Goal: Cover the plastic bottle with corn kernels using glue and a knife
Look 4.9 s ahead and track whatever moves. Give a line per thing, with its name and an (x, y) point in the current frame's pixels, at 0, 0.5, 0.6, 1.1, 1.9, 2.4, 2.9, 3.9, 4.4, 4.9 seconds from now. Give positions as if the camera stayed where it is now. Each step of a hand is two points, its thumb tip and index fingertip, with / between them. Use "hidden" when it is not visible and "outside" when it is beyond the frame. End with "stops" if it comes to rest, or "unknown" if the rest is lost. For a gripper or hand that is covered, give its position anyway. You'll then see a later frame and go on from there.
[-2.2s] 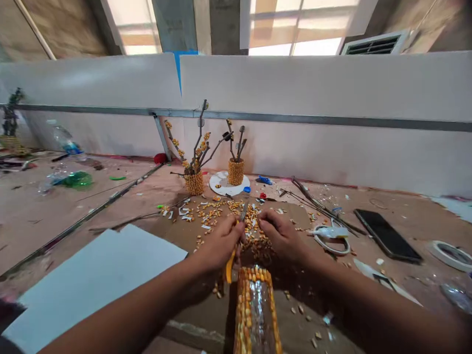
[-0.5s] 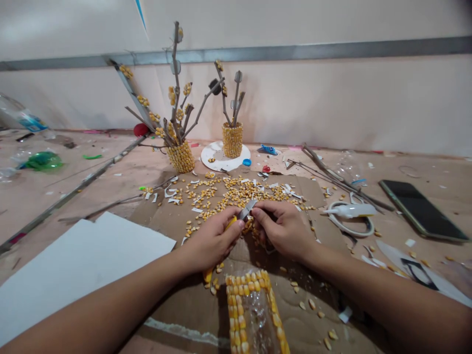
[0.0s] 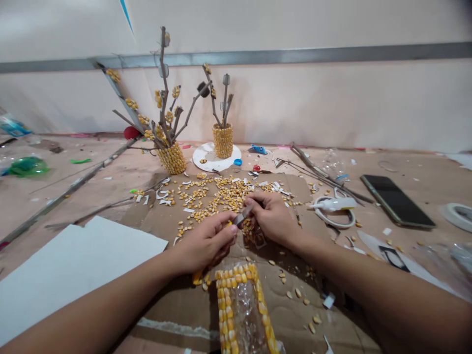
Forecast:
yellow utility knife: (225, 236) (215, 237) (215, 236) (217, 236) (207, 229) (203, 255) (203, 257) (205, 255) stops
corn kernel: hidden hidden hidden (241, 212) (231, 224) hidden hidden hidden hidden hidden
left hand: (240, 222)/(236, 229) (235, 218)/(233, 223) (237, 219)/(231, 225) (238, 222)/(236, 225) (234, 226)/(228, 220) (229, 287)/(231, 254) (232, 292)/(230, 258) (234, 290)/(227, 257) (234, 288)/(227, 257) (236, 279)/(228, 255)
right hand: (241, 202)/(247, 216) (242, 208)/(238, 216) (241, 210)/(236, 215) (242, 210)/(238, 214) (235, 223)/(230, 228) (260, 290)/(271, 308) (263, 287)/(279, 303) (263, 279)/(269, 286) (263, 278)/(272, 286) (274, 238)/(278, 247)

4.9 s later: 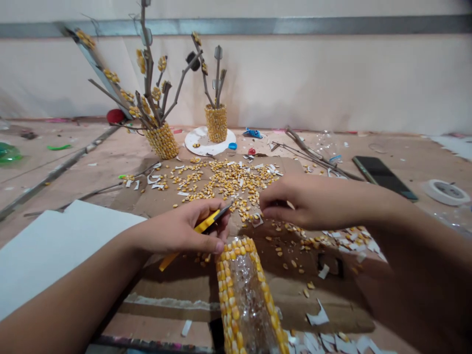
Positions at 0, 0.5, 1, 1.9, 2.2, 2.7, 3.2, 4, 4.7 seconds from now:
left hand: (232, 250)/(223, 231) (223, 208)/(227, 208) (221, 210)/(225, 211) (225, 199)/(224, 208) (223, 203)/(221, 202) (227, 200)/(219, 209) (230, 203)/(224, 210) stops
right hand: (269, 213)/(273, 222) (270, 199)/(262, 206) (266, 200)/(256, 207) (261, 190)/(259, 194) (254, 193)/(255, 194) (238, 198)/(239, 204) (236, 199)/(239, 208) (229, 193)/(230, 194) (233, 200)/(230, 204)

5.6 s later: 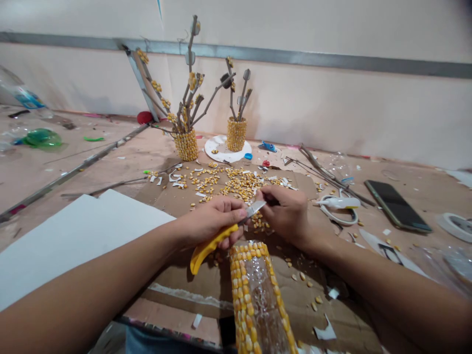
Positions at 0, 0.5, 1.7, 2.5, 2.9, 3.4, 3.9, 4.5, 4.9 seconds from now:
yellow utility knife: (224, 234) (208, 228) (218, 230) stops
left hand: (254, 209)/(244, 221) (247, 212)/(238, 213) (252, 252)/(241, 234) (252, 252)/(241, 234) (253, 250)/(241, 234) stops
right hand: (259, 195)/(257, 204) (263, 199)/(264, 208) (283, 250)/(295, 269) (283, 269)/(288, 282) (282, 266)/(281, 276) (276, 260)/(283, 270) (269, 259)/(284, 269) (269, 253)/(281, 261) (287, 195)/(284, 202)

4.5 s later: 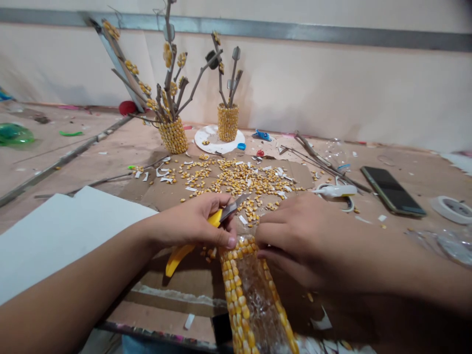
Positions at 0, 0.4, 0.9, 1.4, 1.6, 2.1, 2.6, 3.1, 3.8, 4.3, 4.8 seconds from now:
left hand: (243, 249)/(232, 228) (244, 246)/(234, 229) (243, 209)/(234, 223) (239, 197)/(231, 208) (239, 197)/(231, 208) (238, 196)/(229, 207) (241, 198)/(234, 211) (243, 198)/(234, 211) (243, 196)/(237, 207) (243, 197)/(237, 213) (243, 198)/(235, 213)
right hand: (262, 250)/(275, 258) (280, 187)/(278, 194) (276, 199)/(265, 205) (279, 203)/(270, 210) (283, 205)/(279, 211) (245, 194)/(247, 193) (240, 193)/(243, 196) (243, 197)/(243, 207) (245, 194)/(243, 204) (246, 198)/(247, 210) (246, 198)/(249, 213)

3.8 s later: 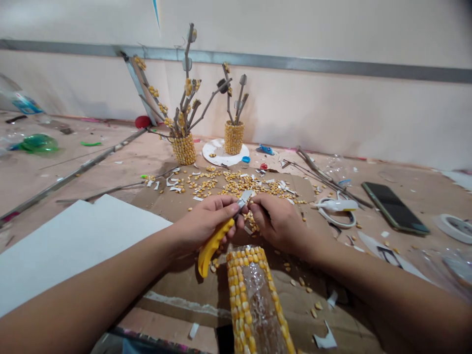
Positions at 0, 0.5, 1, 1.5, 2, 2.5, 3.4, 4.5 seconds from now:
yellow utility knife: (223, 231) (223, 232) (219, 234) (207, 229) (213, 221) (218, 230) stops
corn kernel: (250, 202) hidden hidden hidden (250, 205) (267, 237) (262, 268) hidden
left hand: (251, 207)/(244, 217) (250, 208)/(243, 223) (251, 209)/(243, 222) (236, 198)/(234, 211) (241, 205)/(236, 207) (248, 242)/(247, 234) (245, 266)/(243, 240) (246, 264)/(243, 238)
right hand: (252, 205)/(249, 215) (252, 208)/(253, 220) (253, 209)/(255, 223) (262, 193)/(264, 206) (253, 210)/(245, 210) (271, 239)/(268, 255) (269, 269)/(278, 280) (264, 264)/(272, 276)

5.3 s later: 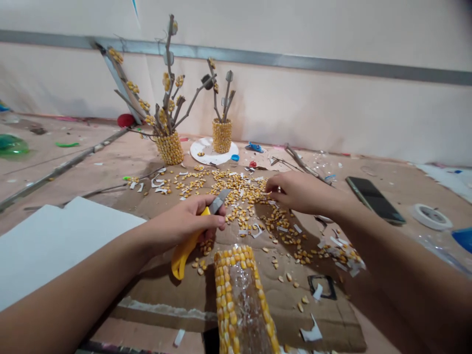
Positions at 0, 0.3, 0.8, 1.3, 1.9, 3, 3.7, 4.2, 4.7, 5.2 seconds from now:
yellow utility knife: (198, 227) (198, 226) (200, 226) (202, 225) (201, 229) (204, 236) (205, 240) (199, 245) (190, 231) (196, 226)
corn kernel: hidden hidden hidden hidden (254, 205) (232, 206) (232, 209) (232, 212) hidden hidden
left hand: (232, 223)/(224, 218) (228, 209)/(220, 212) (227, 211)/(222, 214) (231, 212)/(223, 215) (230, 215)/(223, 216) (229, 207)/(227, 223) (228, 210)/(225, 229) (229, 214)/(220, 236) (215, 197)/(211, 215) (232, 209)/(221, 215)
right hand: (274, 193)/(268, 197) (267, 202)/(264, 206) (260, 197)/(267, 205) (265, 203)/(266, 206) (259, 206)/(257, 206) (232, 209)/(234, 209) (233, 214)/(231, 216) (232, 217)/(234, 222) (239, 199)/(239, 199) (230, 213)/(223, 214)

